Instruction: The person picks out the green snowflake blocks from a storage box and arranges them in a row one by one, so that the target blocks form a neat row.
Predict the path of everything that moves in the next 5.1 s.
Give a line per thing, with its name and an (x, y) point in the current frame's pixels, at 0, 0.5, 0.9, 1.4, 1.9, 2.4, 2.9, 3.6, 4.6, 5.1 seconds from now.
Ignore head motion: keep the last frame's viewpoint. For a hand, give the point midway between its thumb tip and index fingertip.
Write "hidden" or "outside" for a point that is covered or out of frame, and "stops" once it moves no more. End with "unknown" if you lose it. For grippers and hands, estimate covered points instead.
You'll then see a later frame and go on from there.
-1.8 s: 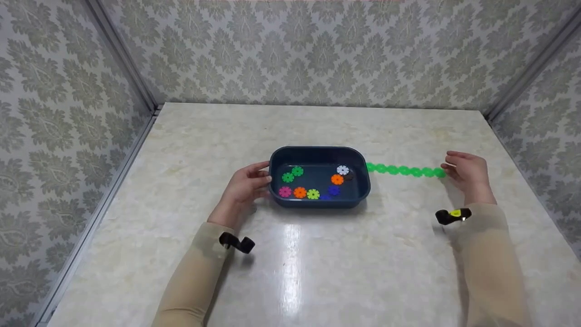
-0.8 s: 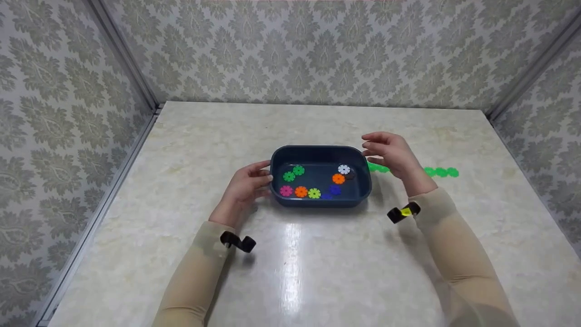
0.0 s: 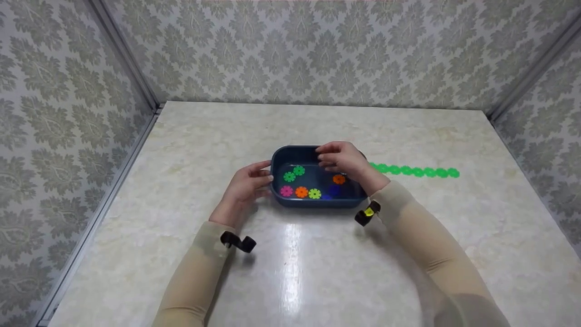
green snowflake block: (299, 171) (299, 171) (299, 171) (302, 178) (303, 180) (303, 180) (313, 171) (333, 169) (383, 165) (415, 162)
right hand: (313, 153) (296, 161) (293, 164) (296, 176) (298, 179) (300, 179) (308, 169) (328, 165) (379, 161) (411, 156)

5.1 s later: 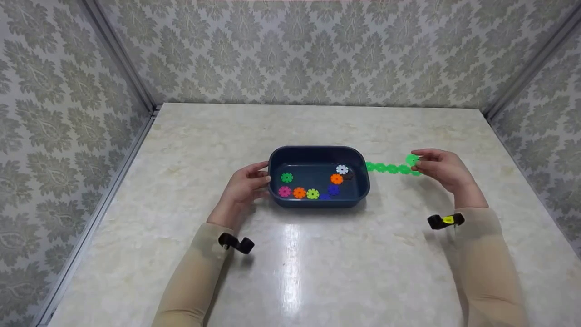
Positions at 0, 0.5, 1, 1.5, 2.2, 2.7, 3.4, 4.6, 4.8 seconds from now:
green snowflake block: (412, 161) (439, 159) (462, 163) (462, 169) stops
right hand: (408, 155) (435, 154) (457, 160) (464, 167) (467, 167) (456, 150) (392, 132) (293, 157) (286, 165)

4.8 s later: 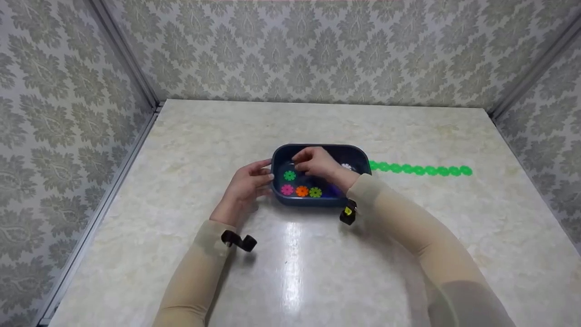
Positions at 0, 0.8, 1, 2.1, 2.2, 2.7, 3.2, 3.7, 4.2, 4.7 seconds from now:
green snowflake block: (290, 175) (290, 177) (291, 177) (313, 170) (319, 168) (352, 162) (385, 158) (418, 156) (446, 158) (476, 160)
right hand: (289, 163) (286, 175) (286, 176) (310, 168) (315, 166) (349, 158) (381, 155) (414, 153) (442, 154) (469, 159)

